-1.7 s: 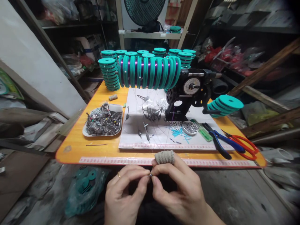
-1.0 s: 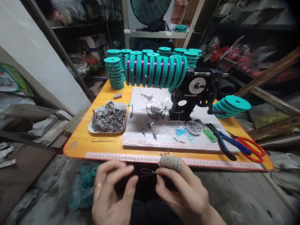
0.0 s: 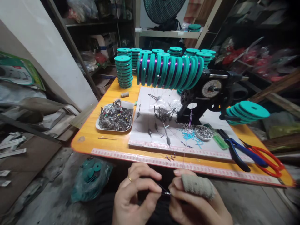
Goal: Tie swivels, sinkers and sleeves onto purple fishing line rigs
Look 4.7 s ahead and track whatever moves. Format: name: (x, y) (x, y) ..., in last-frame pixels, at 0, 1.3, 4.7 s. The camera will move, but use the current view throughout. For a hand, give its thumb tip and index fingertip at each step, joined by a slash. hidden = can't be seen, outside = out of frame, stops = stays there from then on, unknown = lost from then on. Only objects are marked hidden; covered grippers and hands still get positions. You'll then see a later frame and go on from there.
pliers with blue and black handles: (234, 147) (234, 147) (230, 186)
purple fishing line rig: (165, 191) (146, 181) (131, 171)
left hand: (160, 191)/(160, 194) (113, 165)/(116, 164) (130, 185)/(128, 180)
right hand: (172, 192)/(168, 191) (151, 185)/(148, 186) (227, 197)/(220, 169)

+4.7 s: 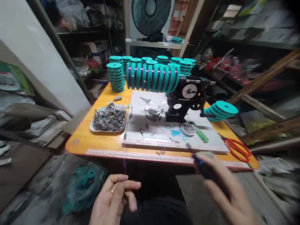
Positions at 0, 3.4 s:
pliers with blue and black handles: (204, 167) (210, 140)
purple fishing line rig: (125, 167) (134, 163)
left hand: (124, 178)/(122, 177) (113, 143)/(117, 173)
right hand: (205, 178)/(198, 156) (154, 140)/(138, 150)

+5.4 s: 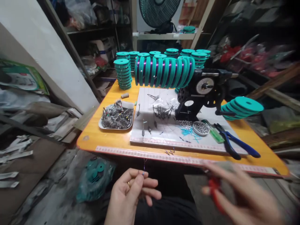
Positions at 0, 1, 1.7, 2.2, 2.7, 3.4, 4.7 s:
red-handled scissors: (216, 191) (164, 201) (227, 166) (263, 145) stops
thin metal threading needle: hidden hidden (147, 165) (150, 169) (132, 155) (112, 140) (112, 140)
purple fishing line rig: (144, 167) (141, 169) (148, 135) (148, 135) (146, 127) (154, 131) (185, 158)
left hand: (146, 170)/(144, 175) (143, 175)/(145, 176) (145, 176)/(148, 172) (149, 172)/(150, 154) (116, 138)/(118, 136) (148, 143)/(150, 134) (161, 169)/(166, 172)
right hand: (200, 188)/(192, 168) (157, 199)/(151, 179) unknown

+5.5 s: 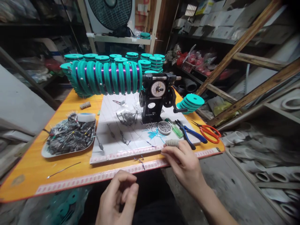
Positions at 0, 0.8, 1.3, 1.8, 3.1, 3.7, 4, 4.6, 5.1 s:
purple fishing line rig: (150, 164) (126, 194) (116, 192) (122, 196) (122, 201) (121, 194) (126, 192) (125, 193) (130, 186)
small blue sleeve: hidden (134, 192) (133, 190) (132, 189) (131, 190) (135, 186) stops
right hand: (166, 153)/(163, 153) (133, 194)/(132, 182) (119, 188)/(115, 192) (129, 196)/(129, 193) (127, 196)/(125, 197) (128, 192)/(128, 192) (128, 190)/(130, 190) (123, 197)/(126, 196) (167, 126)/(166, 123)

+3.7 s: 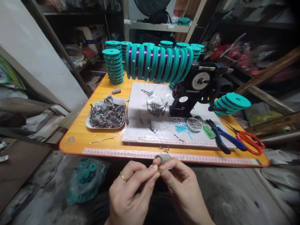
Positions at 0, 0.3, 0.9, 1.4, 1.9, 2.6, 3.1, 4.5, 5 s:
purple fishing line rig: (158, 171) (159, 170) (158, 172) (159, 168) (172, 178) (157, 161) (156, 163) (157, 167) (153, 163)
small blue sleeve: (167, 169) (166, 169) (164, 168) (162, 168) (176, 179) (160, 161) (159, 162) (160, 167) (155, 163)
left hand: (155, 175)/(158, 171) (152, 170)/(156, 164) (153, 174)/(157, 171) (155, 171)/(156, 170) (171, 175)/(171, 175) (153, 166)/(152, 164) (153, 168)/(153, 165) (154, 170)/(155, 169) (147, 165)/(152, 163)
right hand: (160, 172)/(160, 171) (159, 170)/(161, 171) (155, 174)/(157, 174) (199, 123)/(197, 119) (200, 121)/(197, 122) (170, 161)/(176, 151) (170, 161)/(174, 153) (167, 166)/(165, 165) (164, 165)/(160, 161)

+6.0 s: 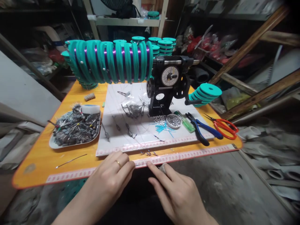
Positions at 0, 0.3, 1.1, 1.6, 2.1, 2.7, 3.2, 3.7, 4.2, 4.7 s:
purple fishing line rig: (142, 164) (152, 161) (152, 162) (151, 162) (150, 162) (125, 175) (115, 181) (104, 179) (97, 185) (107, 184)
small blue sleeve: hidden hidden hidden hidden hidden (125, 176) (115, 182) (104, 181) hidden hidden
left hand: (132, 166)/(136, 168) (136, 164)/(140, 167) (132, 166)/(138, 167) (128, 169)/(134, 169) (129, 167)/(135, 168) (115, 174)/(121, 175) (112, 183)/(106, 171) (102, 188)/(101, 191) (99, 188)/(95, 184) (108, 189)/(108, 190)
right hand: (154, 178)/(147, 162) (173, 174)/(168, 158) (174, 175)/(170, 158) (173, 175)/(170, 157) (173, 175)/(169, 158) (132, 175)/(128, 173) (119, 182)/(116, 183) (110, 178)/(108, 180) (103, 181)/(98, 188) (111, 181)/(102, 185)

